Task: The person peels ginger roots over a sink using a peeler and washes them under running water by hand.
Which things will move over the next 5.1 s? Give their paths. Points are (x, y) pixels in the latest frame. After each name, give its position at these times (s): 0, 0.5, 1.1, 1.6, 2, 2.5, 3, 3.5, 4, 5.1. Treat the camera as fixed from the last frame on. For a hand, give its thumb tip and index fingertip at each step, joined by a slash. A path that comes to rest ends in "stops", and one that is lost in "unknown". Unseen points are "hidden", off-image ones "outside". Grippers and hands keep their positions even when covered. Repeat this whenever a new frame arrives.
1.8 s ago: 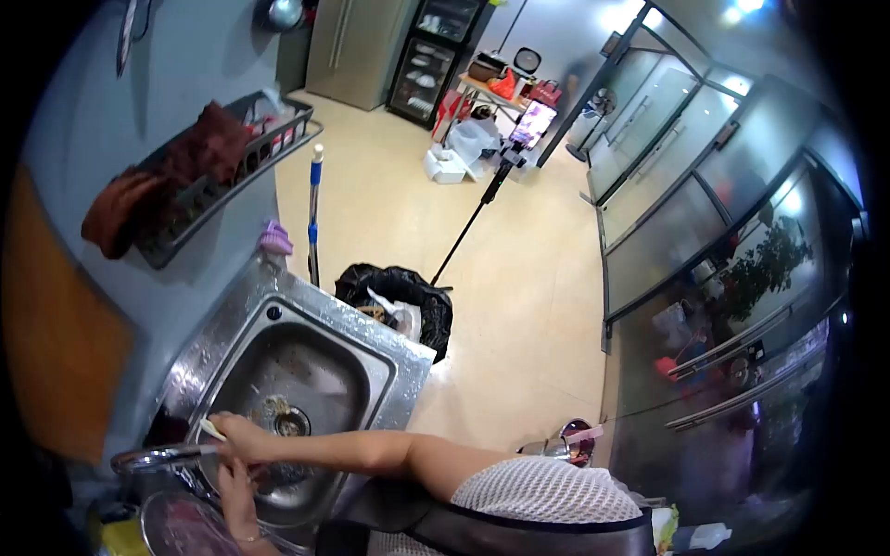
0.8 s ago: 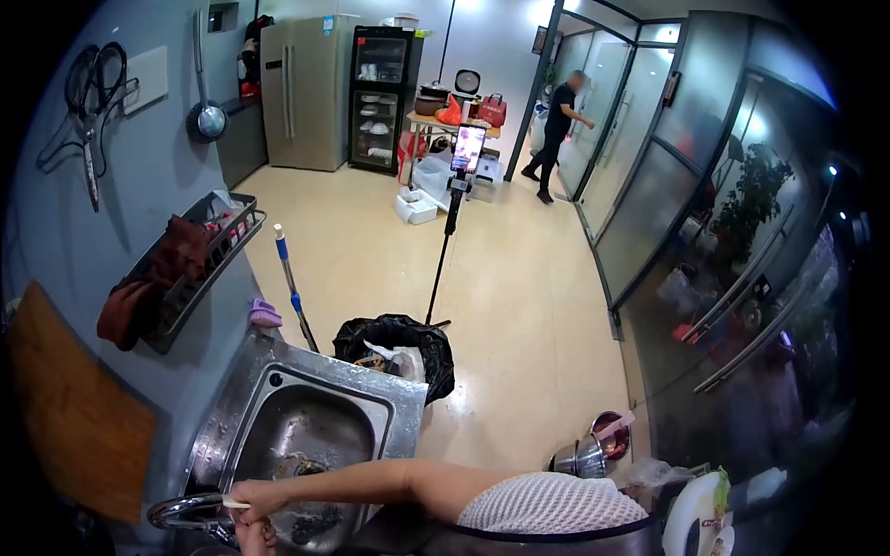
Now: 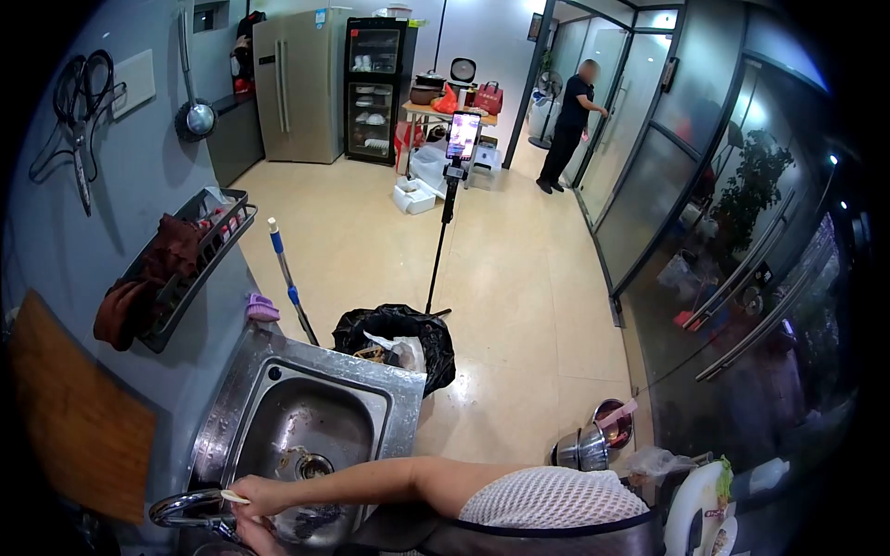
cream Y-shaped peeler: (236, 498) (237, 479) (249, 476) (256, 500) (251, 501) (286, 474) (296, 485) (308, 497) (320, 508) (270, 472)
short ginger root piece: hidden hidden (243, 491) (248, 514) (267, 525) outside outside (722, 536) hidden hidden
left hand: (229, 504)/(245, 501) (234, 504)/(247, 493) (256, 512)/(246, 502) (255, 529)/(239, 518) (254, 523)/(261, 511) outside outside (721, 536)/(720, 535) outside outside
right hand: (243, 515)/(239, 506) (232, 488)/(237, 486) (248, 506)/(235, 486) (235, 507)/(235, 508) (233, 504)/(240, 508) (265, 478)/(266, 476) (288, 490)/(281, 490) outside (306, 521)/(309, 517) (245, 457)/(249, 465)

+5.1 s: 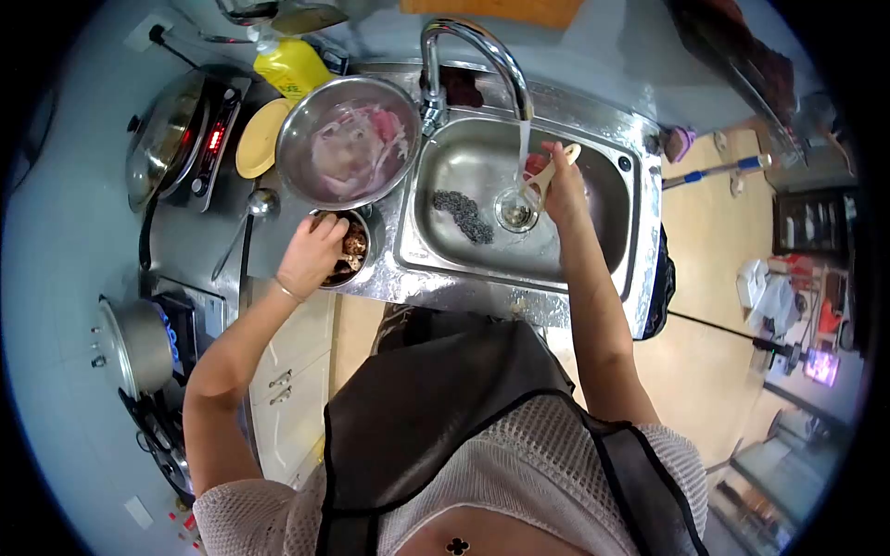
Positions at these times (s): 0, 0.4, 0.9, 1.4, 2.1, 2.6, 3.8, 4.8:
cream Y-shaped peeler: (545, 175) (565, 179) (577, 197) (556, 181) (554, 173) (572, 181) (566, 179) (533, 216)
long pale-tipped ginger root: (338, 242) (402, 163) (547, 154) (518, 143) (510, 139) (514, 144) (535, 140) (531, 175)
left hand: (332, 246)/(335, 233) (390, 159)/(414, 169) (547, 156)/(562, 154) (527, 147)/(525, 136) (517, 145)/(523, 130) (516, 147)/(520, 136) (535, 135)/(540, 143) (514, 123)/(536, 140)
right hand: (559, 145)/(543, 147) (588, 155)/(565, 157) (553, 182)/(562, 172) (533, 169)/(540, 163) (538, 159)/(536, 155) (538, 166)/(537, 163) (533, 167)/(540, 164) (518, 198)/(538, 183)

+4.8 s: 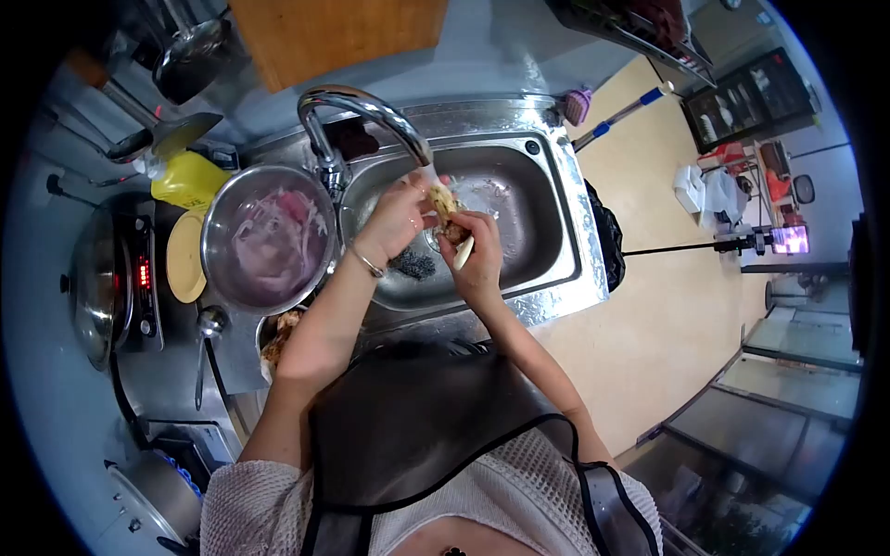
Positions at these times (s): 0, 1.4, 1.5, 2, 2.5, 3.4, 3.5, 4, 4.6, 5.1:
cream Y-shaped peeler: (463, 250) (491, 184) (471, 184) (465, 176) (475, 181) (492, 163) (467, 177) (470, 173) (466, 175) (515, 156)
long pale-tipped ginger root: (446, 211) (419, 222) (412, 229) (399, 227) (397, 221) (419, 197) (420, 199) (422, 199) (424, 184) (433, 182)
left hand: (412, 166)/(439, 173) (432, 224)/(436, 204) (429, 225)/(438, 208) (414, 225)/(422, 217) (410, 223)/(423, 205) (417, 210)/(421, 185) (420, 211)/(424, 185) (419, 226)/(414, 176) (429, 207)/(436, 181) (419, 188)/(444, 178)
right hand: (443, 238)/(456, 217) (510, 153)/(460, 157) (485, 149)/(442, 160) (454, 174)/(457, 170) (474, 178)/(473, 174) (482, 161)/(482, 155) (470, 170)/(469, 164) (461, 172)/(461, 166) (465, 171)/(465, 166) (501, 152)/(500, 147)

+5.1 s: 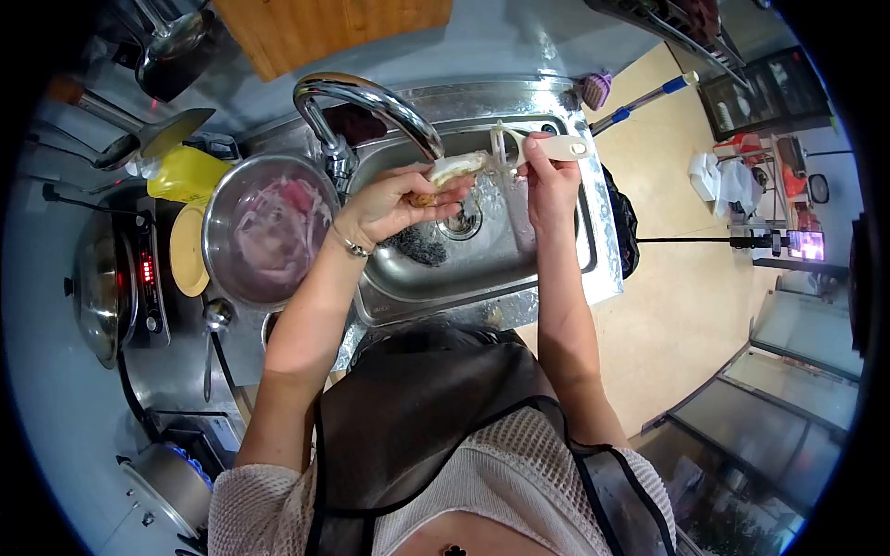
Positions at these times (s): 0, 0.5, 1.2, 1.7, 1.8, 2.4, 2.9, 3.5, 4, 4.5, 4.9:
cream Y-shaped peeler: (537, 149) (532, 155) (525, 149) (527, 143) (500, 155) (522, 145) (478, 159) (496, 165) (460, 196) (414, 175) (417, 168)
long pale-tipped ginger root: (448, 175) (442, 180) (443, 180) (439, 182) (435, 187) (436, 176) (436, 178) (421, 207) (418, 237) (348, 379) outside
left hand: (433, 183)/(459, 171) (442, 210)/(452, 185) (448, 214)/(452, 193) (430, 211)/(407, 156) (427, 211)/(401, 151) (406, 199)/(406, 139) (399, 192)/(403, 141) (418, 221)/(418, 210) (399, 240)/(431, 239) (351, 400)/(358, 380) outside
right hand: (522, 144)/(521, 139) (537, 149)/(537, 143) (516, 146)/(517, 140) (506, 143)/(507, 136) (488, 156)/(487, 150) (507, 139)/(505, 138) (479, 149)/(477, 150) (504, 153)/(500, 149) (451, 189)/(443, 184) (406, 204)/(396, 193) (377, 249)/(370, 237)

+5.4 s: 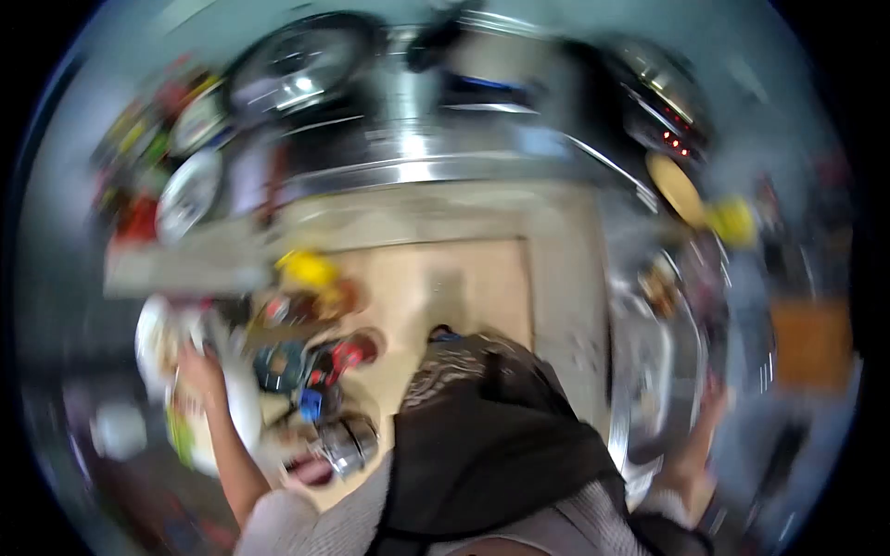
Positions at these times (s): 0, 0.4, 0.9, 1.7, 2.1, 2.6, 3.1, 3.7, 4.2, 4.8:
cream Y-shaped peeler: (721, 374) (725, 376) (695, 393) (704, 399) (734, 420) (722, 410) (716, 396) (717, 398) (718, 406) (719, 408)
slender brown ginger root: hidden hidden (677, 289) (719, 312) (717, 382) (720, 395) (710, 380) stops
left hand: (207, 349)/(194, 339) (629, 302)/(636, 297) (679, 281)/(679, 280) (717, 314)/(723, 309) (722, 371)/(720, 376) (725, 386)/(719, 395) (721, 375)/(715, 384) (711, 384)/(714, 382) stops
right hand: (714, 377)/(712, 368) (731, 372)/(727, 366) (698, 386)/(696, 380) (704, 389)/(703, 388) (737, 419)/(737, 414) (724, 396)/(730, 397) (721, 382)/(716, 381) (722, 382)/(715, 383) (723, 393)/(718, 388) (723, 393)/(718, 391)

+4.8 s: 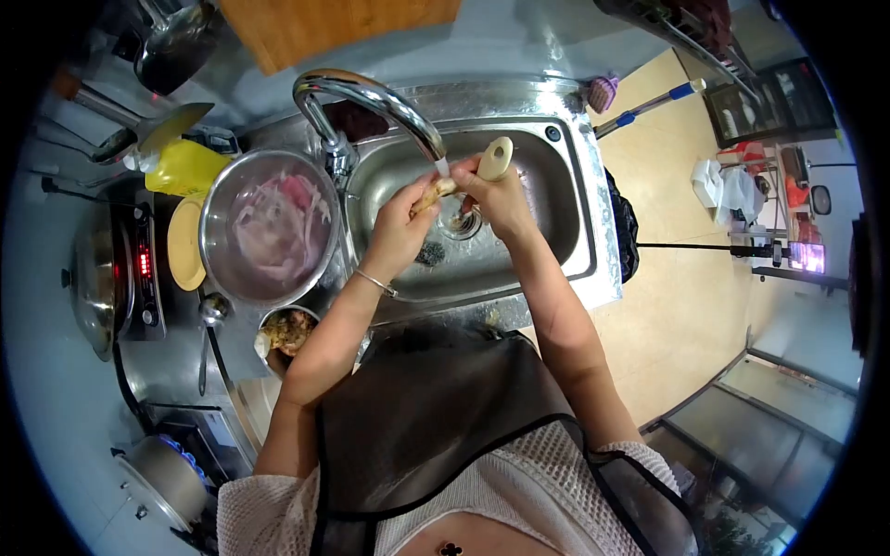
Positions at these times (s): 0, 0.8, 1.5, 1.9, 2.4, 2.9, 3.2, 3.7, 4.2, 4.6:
cream Y-shaped peeler: (488, 165) (782, 60) outside outside outside outside hidden hidden hidden hidden
slender brown ginger root: (434, 192) (451, 170) (435, 175) (429, 192) (420, 193) (435, 169) (426, 196) (422, 201) (428, 195) (434, 203)
left hand: (437, 207)/(435, 177) (439, 137)/(459, 159) (455, 192)/(452, 164) (447, 215)/(447, 194) (422, 197)/(416, 167) (418, 192)/(423, 149) (442, 213)/(433, 173) (426, 215)/(413, 176) (407, 199)/(414, 155) (415, 192)/(422, 154)
right hand: (456, 167)/(453, 170) (732, 5)/outside (669, 37)/(666, 8) (436, 168)/(436, 169) (427, 170)/(430, 169) (425, 164)/(441, 150) (433, 191)/(437, 178) (438, 185)/(442, 179) (439, 188)/(429, 186) (435, 196)/(427, 182)

